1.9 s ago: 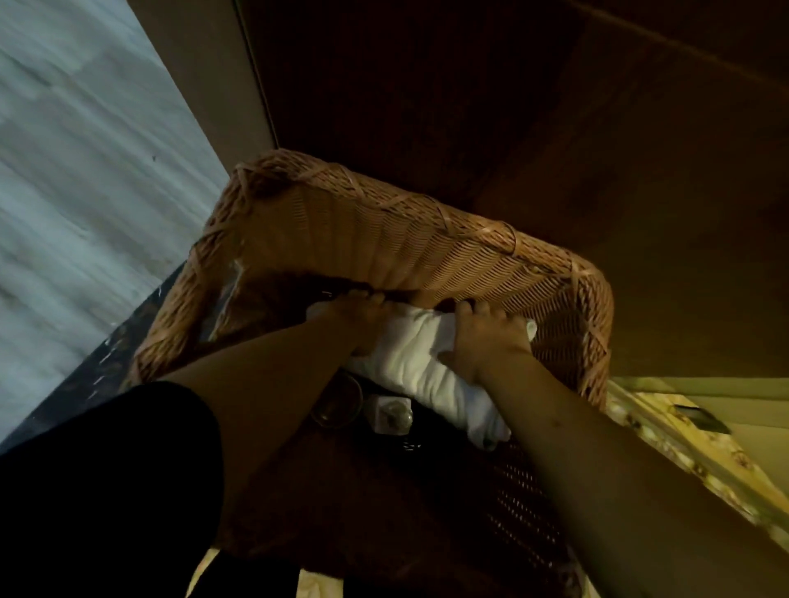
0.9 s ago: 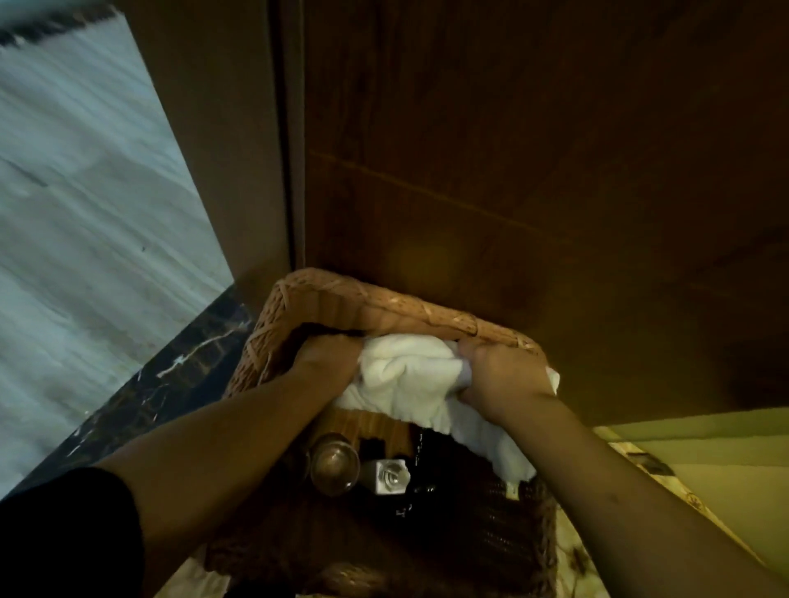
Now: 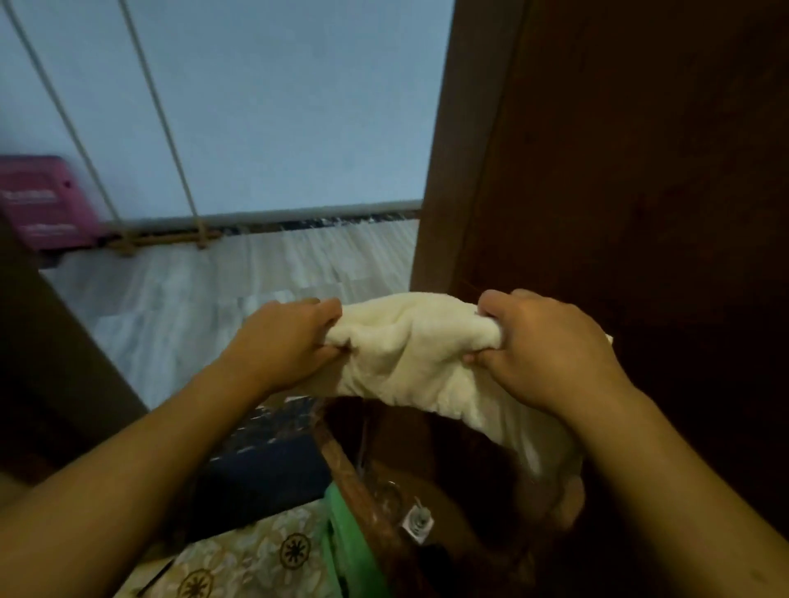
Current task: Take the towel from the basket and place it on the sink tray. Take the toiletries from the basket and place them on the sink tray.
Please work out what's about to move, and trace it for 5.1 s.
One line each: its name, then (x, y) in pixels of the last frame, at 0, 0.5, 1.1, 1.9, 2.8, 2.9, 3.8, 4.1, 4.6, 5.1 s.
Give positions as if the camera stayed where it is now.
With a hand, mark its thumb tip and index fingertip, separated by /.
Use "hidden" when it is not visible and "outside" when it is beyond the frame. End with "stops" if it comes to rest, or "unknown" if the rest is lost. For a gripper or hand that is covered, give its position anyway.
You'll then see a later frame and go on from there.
white folded towel: (419, 355) outside outside outside outside outside outside outside stops
left hand: (348, 344)/(329, 331) outside unknown
right hand: (457, 348)/(474, 326) outside unknown

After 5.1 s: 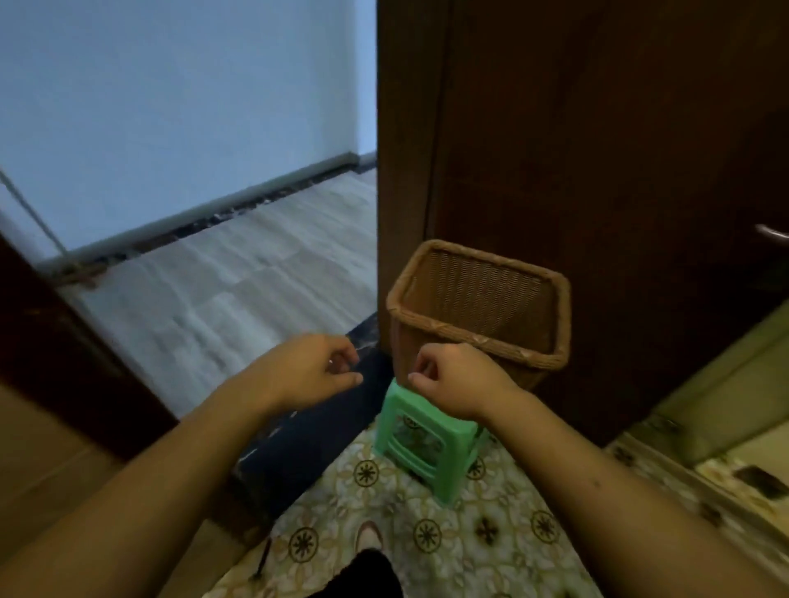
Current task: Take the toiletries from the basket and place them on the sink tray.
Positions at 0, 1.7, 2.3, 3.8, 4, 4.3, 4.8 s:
white pump bottle: hidden (498, 318) (522, 215) hidden hidden hidden hidden
left hand: (363, 380)/(358, 366) (493, 337)/(489, 336) (489, 235)/(479, 236) unknown
right hand: (406, 376)/(414, 376) (502, 345)/(501, 348) (511, 250)/(512, 243) unknown

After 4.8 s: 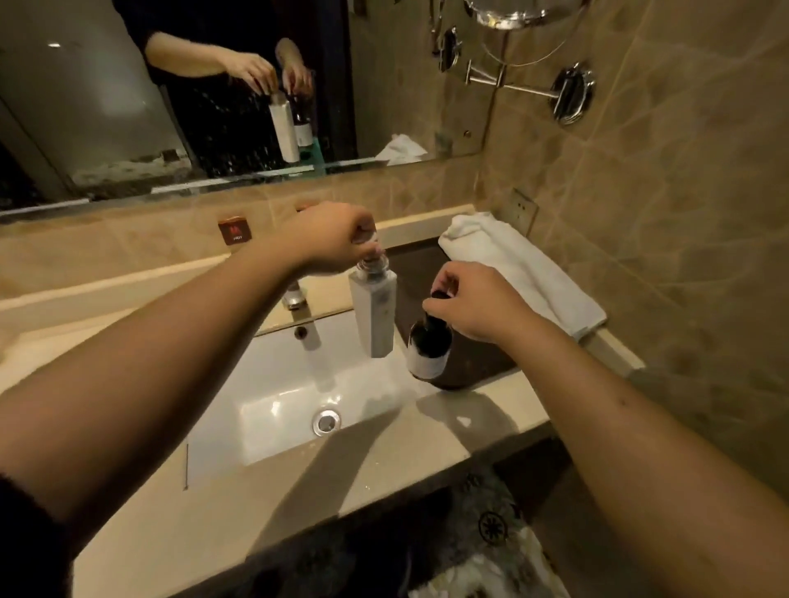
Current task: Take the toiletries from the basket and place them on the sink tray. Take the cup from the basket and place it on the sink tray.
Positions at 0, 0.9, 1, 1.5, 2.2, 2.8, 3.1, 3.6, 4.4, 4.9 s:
white pump bottle: (375, 306) (396, 241) stops
dark pump bottle with white label: (429, 348) (410, 273) stops
left hand: (383, 245)/(372, 236) (401, 200)/(392, 197) (402, 199)/(394, 195) (406, 201)/(394, 194) (522, 331)/(514, 318) unknown
right hand: (423, 303)/(433, 298) (407, 235)/(416, 235) (405, 234)/(413, 233) (409, 240)/(418, 236) (543, 343)/(555, 345) unknown

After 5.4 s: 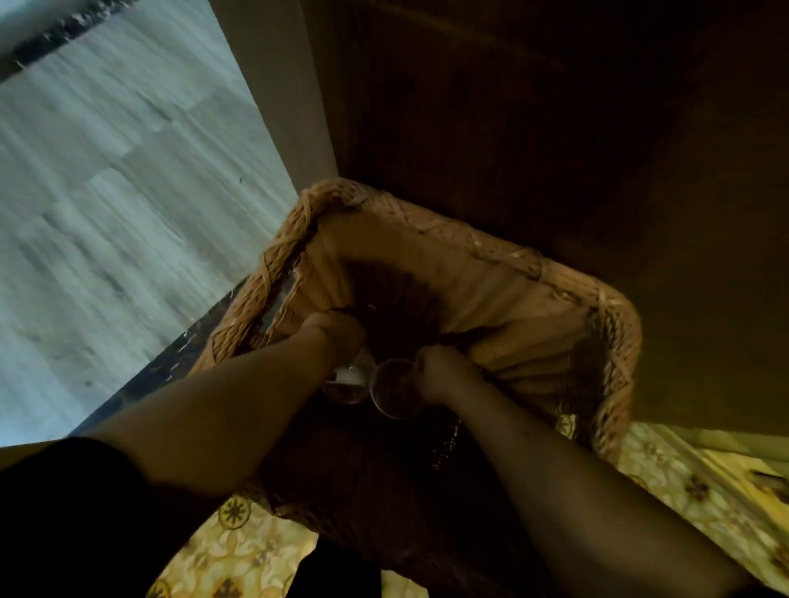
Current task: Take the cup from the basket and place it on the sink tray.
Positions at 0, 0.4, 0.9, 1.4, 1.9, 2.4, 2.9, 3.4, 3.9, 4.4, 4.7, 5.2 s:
clear plastic cup with toothbrush packet: (348, 377) (343, 350) outside hidden hidden hidden hidden hidden hidden hidden hidden hidden
empty clear plastic cup: (398, 388) (430, 357) (166, 578) hidden hidden hidden hidden hidden hidden hidden hidden hidden
left hand: (359, 345)/(351, 338) (319, 333)/(310, 323) outside unknown
right hand: (413, 374)/(417, 372) (444, 319)/(443, 332) (146, 522)/(195, 540) unknown

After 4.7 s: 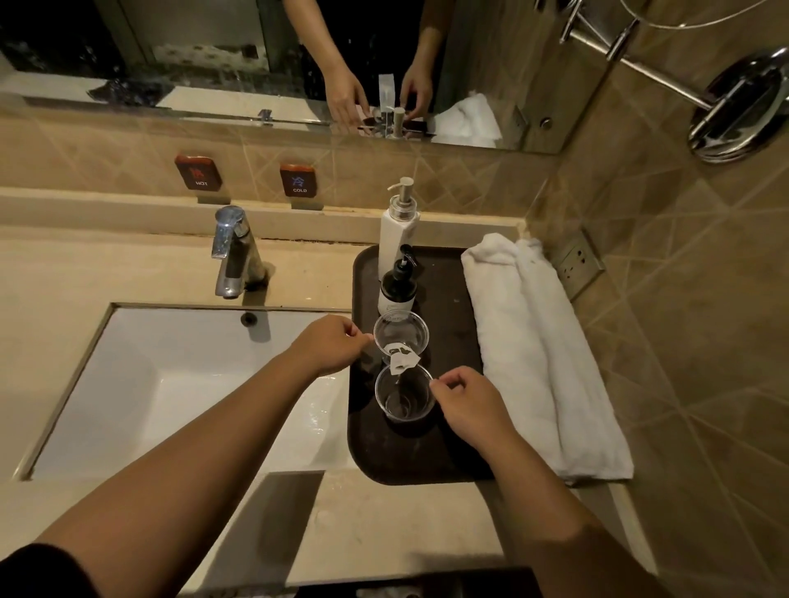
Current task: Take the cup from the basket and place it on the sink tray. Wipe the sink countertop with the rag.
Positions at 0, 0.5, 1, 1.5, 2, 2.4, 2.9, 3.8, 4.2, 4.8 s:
empty clear plastic cup: (404, 395) (398, 410) (398, 410) hidden hidden hidden hidden hidden hidden hidden
dark navy rag: outside outside outside outside outside outside outside outside (5, 427) outside
left hand: (371, 333)/(358, 350) (283, 425)/(271, 420) outside outside outside outside outside outside unknown
right hand: (434, 380)/(436, 383) (395, 398)/(404, 404) (138, 571)/(168, 545) outside outside outside outside outside outside outside

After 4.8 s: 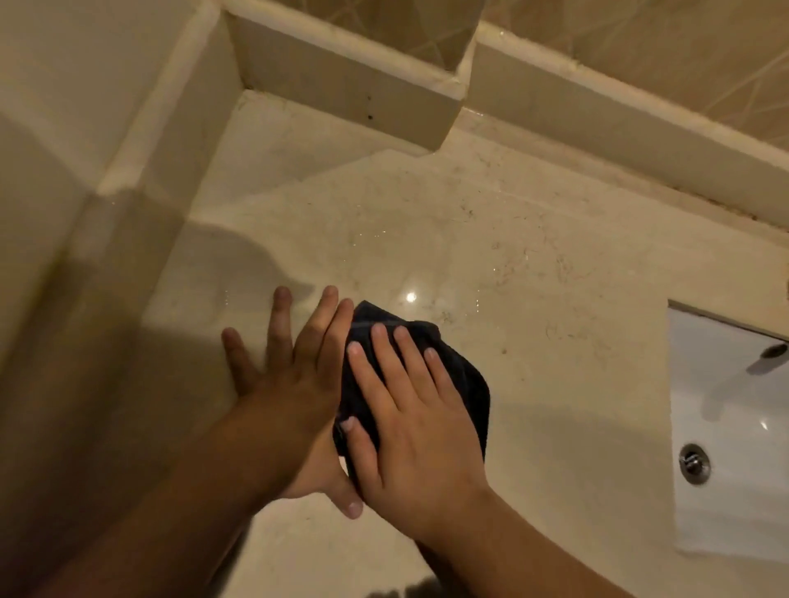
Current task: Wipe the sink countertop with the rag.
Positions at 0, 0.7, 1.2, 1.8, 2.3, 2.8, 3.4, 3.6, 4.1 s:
dark navy rag: (409, 382) (625, 416) (426, 382) (600, 386) (465, 393) (548, 310) (384, 357) (381, 352) (628, 347)
left hand: (372, 528)/(340, 299) (379, 521)/(343, 294) (381, 515)/(334, 295) (383, 523)/(352, 293) (387, 516)/(344, 291) (372, 520)/(348, 297) (400, 515)/(321, 328) (410, 516)/(323, 338) (412, 523)/(321, 325)
right hand: (353, 413)/(358, 343) (601, 408)/(616, 361) (380, 408)/(383, 341) (578, 386)/(593, 340) (422, 410)/(436, 349) (524, 302)/(533, 261) (358, 375)/(374, 322) (360, 379)/(377, 332) (645, 325)/(633, 325)

